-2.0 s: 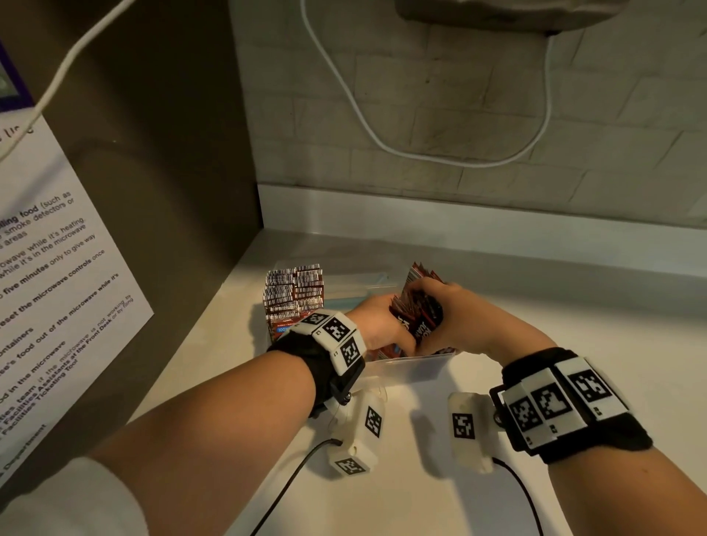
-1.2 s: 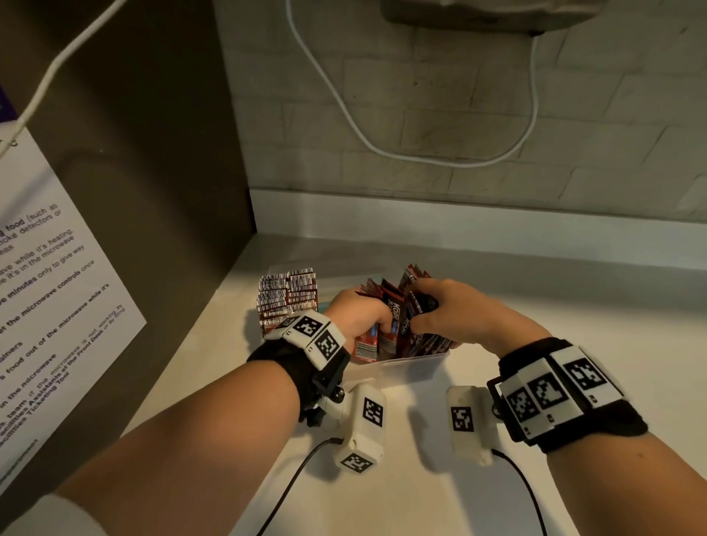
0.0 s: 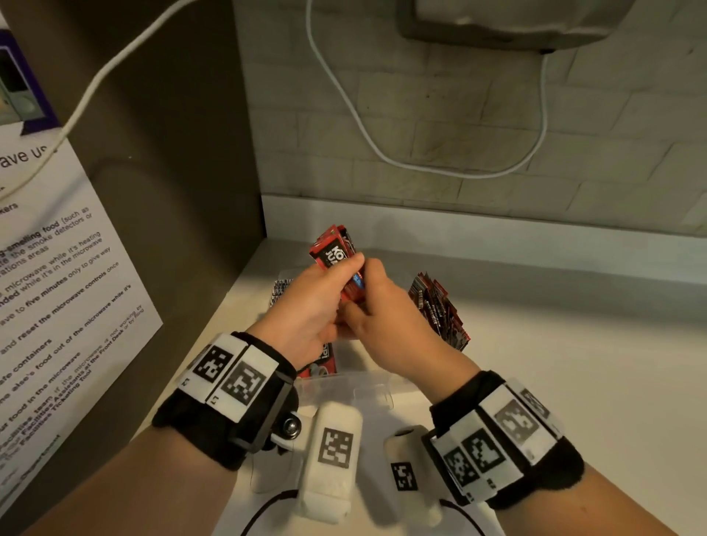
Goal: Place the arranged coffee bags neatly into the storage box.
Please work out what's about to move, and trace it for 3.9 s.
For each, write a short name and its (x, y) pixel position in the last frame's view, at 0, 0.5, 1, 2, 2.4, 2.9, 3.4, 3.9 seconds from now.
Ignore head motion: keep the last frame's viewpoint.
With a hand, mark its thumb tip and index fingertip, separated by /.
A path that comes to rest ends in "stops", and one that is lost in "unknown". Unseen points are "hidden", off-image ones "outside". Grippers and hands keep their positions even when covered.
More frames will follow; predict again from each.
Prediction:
handful of red coffee sachets: (340, 265) (329, 293) (301, 286) (308, 297) (309, 290) (320, 293) (302, 270) (275, 277)
Kopi Juan coffee sachet: hidden hidden hidden (382, 257) (328, 286) (333, 280) (319, 267) (348, 258)
left hand: (368, 256)/(375, 269) (358, 271)/(360, 271) (322, 253)/(317, 269) (332, 260)/(332, 278) (331, 255)/(349, 269) (344, 254)/(314, 214) (328, 265)/(341, 249) (309, 264)/(303, 247)
right hand: (340, 295)/(345, 276) (317, 304)/(309, 306) (389, 315)/(380, 313) (413, 274)/(381, 273) (328, 298)/(325, 283) (315, 332)/(347, 298) (309, 306)/(332, 295) (362, 274)/(368, 267)

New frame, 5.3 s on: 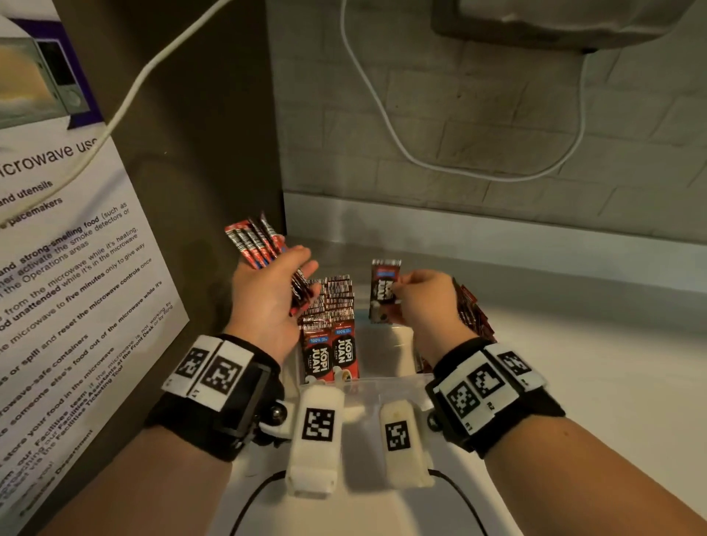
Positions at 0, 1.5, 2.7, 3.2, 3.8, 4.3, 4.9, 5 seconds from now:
handful of red coffee sachets: (268, 260) (313, 272) (281, 268) (288, 279) (320, 304) (295, 284) (306, 267) (306, 270)
Kopi Juan coffee sachet: (384, 290) hidden (364, 303) hidden hidden hidden hidden hidden
Kopi Juan coffee sachet: hidden (348, 286) (399, 270) (371, 307) (368, 302) (366, 308) stops
Kopi Juan coffee sachet: hidden hidden hidden hidden hidden (279, 249) (321, 242) (324, 246)
left hand: (308, 248)/(291, 236) (350, 256)/(355, 256) (321, 245)/(305, 238) (323, 249)/(319, 259) (337, 272)/(339, 260) (300, 244)/(301, 243) (338, 239)/(353, 246) (331, 235)/(348, 247)
right hand: (393, 286)/(391, 284) (341, 281)/(349, 281) (404, 276)/(399, 273) (378, 315)/(380, 311) (362, 304)/(374, 314) (403, 248)/(384, 271) (326, 259)/(323, 261) (325, 267)/(328, 263)

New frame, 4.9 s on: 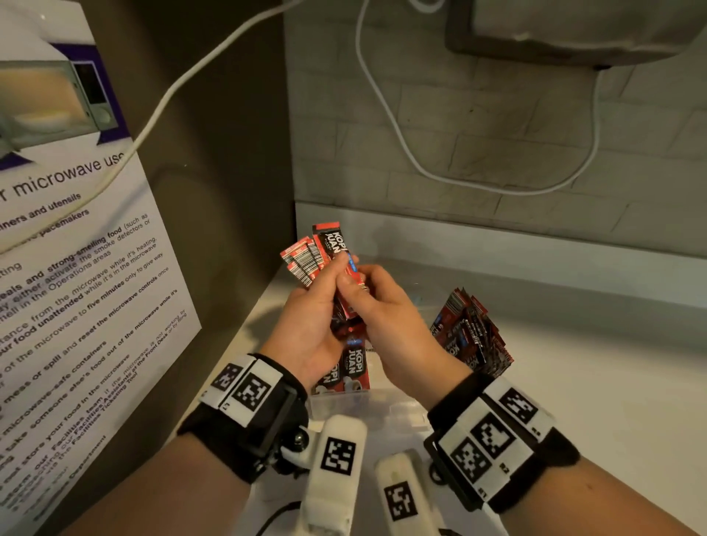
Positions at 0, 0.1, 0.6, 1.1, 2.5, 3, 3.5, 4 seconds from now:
handful of red coffee sachets: (318, 279) (318, 281) (317, 289) (328, 287) (310, 282) (323, 290) (341, 293) (317, 273)
Kopi Juan coffee sachet: (340, 261) (343, 264) (387, 279) (383, 283) (381, 318) (384, 334) (384, 334) hidden
Kopi Juan coffee sachet: hidden hidden hidden hidden hidden (340, 283) (379, 283) (378, 291)
left hand: (350, 251)/(365, 258) (343, 247)/(359, 259) (352, 258)/(344, 274) (372, 300)/(358, 275) (337, 293)/(335, 265) (352, 298)/(356, 289) (376, 292)/(376, 282) (367, 278)/(350, 265)
right hand: (338, 271)/(335, 273) (337, 279)/(339, 274) (395, 286)/(379, 266) (390, 270)/(408, 238) (388, 332)/(388, 324) (390, 324)/(399, 317) (383, 282)/(383, 272) (393, 295)/(387, 279)

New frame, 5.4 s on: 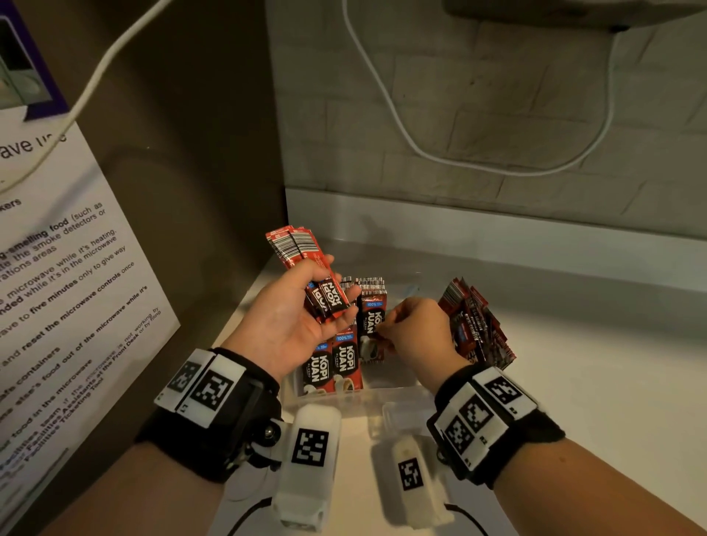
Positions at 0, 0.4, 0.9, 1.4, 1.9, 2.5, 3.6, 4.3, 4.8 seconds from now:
handful of red coffee sachets: (310, 273) (324, 275) (330, 278) (267, 266) (254, 282) (262, 284) stops
Kopi Juan coffee sachet: (373, 320) (394, 362) stops
Kopi Juan coffee sachet: hidden (342, 270) (351, 276) (289, 257) (277, 273) stops
left hand: (334, 269)/(341, 256) (352, 274)/(348, 264) (357, 279)/(353, 272) (292, 252)/(290, 252) (279, 269)/(279, 265) (284, 274)/(285, 274) stops
right hand: (380, 325)/(388, 325) (386, 270)/(401, 272) (394, 276)/(391, 288) (385, 332)/(391, 339) (354, 360)/(360, 344) (361, 332)/(357, 322) (373, 351)/(401, 322) (387, 319)/(382, 286) (367, 321)/(363, 269)

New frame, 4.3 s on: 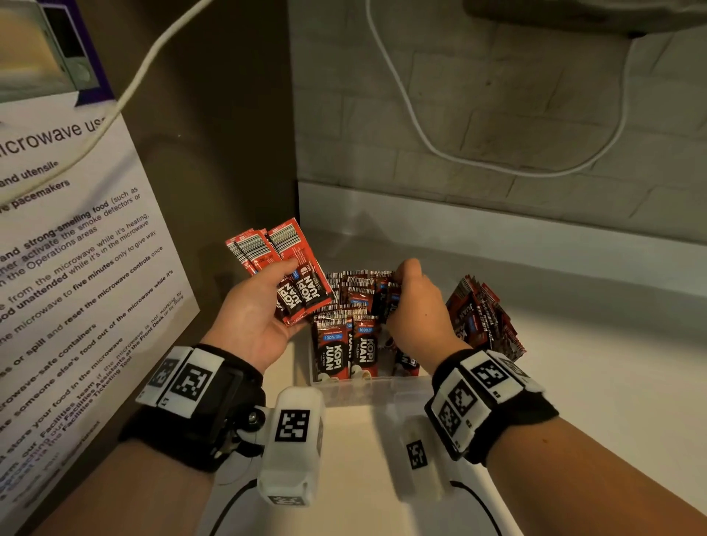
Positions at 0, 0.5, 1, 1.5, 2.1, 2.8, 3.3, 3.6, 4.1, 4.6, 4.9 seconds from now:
handful of red coffee sachets: (282, 272) (280, 272) (281, 270) (280, 269) (280, 270) (282, 270) (275, 270) (274, 266) (272, 266) stops
Kopi Juan coffee sachet: (408, 352) (408, 352) (408, 352) (408, 352) (408, 352) (408, 352) (408, 352) (404, 344) (396, 333) (389, 322) (386, 328)
left hand: (303, 263)/(301, 261) (303, 264)/(301, 262) (304, 263)/(302, 262) (302, 261)/(300, 260) (302, 262)/(299, 261) (305, 262)/(302, 260) (297, 261)/(295, 259) (295, 258)/(294, 255) (295, 257)/(293, 256) stops
right hand: (399, 311)/(395, 279) (380, 313)/(377, 262) (384, 311)/(389, 255) (385, 314)/(385, 258) (388, 317)/(383, 259) (366, 316)/(375, 258) (411, 290)/(421, 258) (390, 348)/(405, 316) (415, 331)/(425, 296) (407, 319)/(396, 309) (403, 321)/(397, 300)

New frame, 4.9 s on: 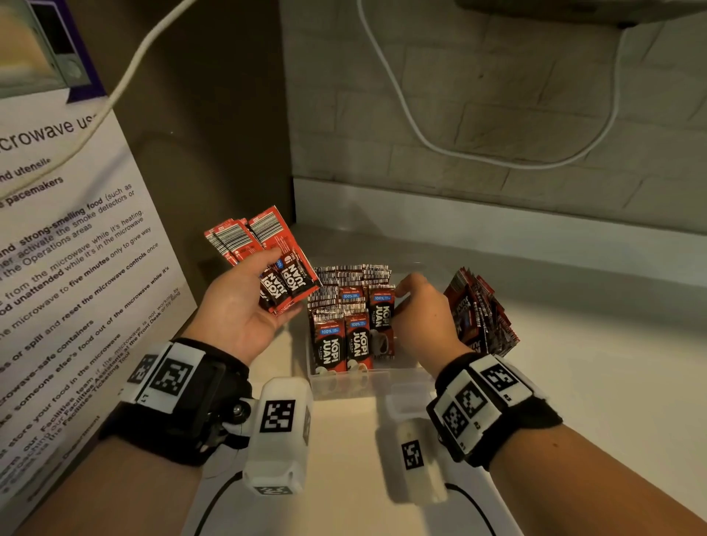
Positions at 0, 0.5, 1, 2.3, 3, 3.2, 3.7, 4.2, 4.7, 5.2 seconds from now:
handful of red coffee sachets: (264, 260) (262, 259) (262, 256) (306, 259) (320, 257) (282, 253) (261, 255) (268, 257) (266, 258) (277, 265)
Kopi Juan coffee sachet: (284, 253) (282, 252) (282, 250) (346, 253) (374, 259) (415, 260) (383, 320) (378, 315) (377, 309) (376, 307)
left hand: (288, 251)/(284, 248) (285, 249)/(280, 248) (285, 247)/(279, 244) (347, 247)/(344, 238) (370, 264)/(354, 251) (329, 242)/(313, 239) (308, 239)/(292, 236) (313, 243)/(299, 241) (312, 245)/(298, 241) (278, 221)/(305, 245)
right hand: (399, 314)/(393, 293) (398, 317)/(399, 291) (401, 303)/(397, 281) (350, 261)/(353, 255) (378, 260)/(377, 254) (418, 263)/(417, 265) (393, 330)/(394, 318) (378, 335)/(383, 323) (380, 329)/(381, 327) (379, 329)/(395, 318)

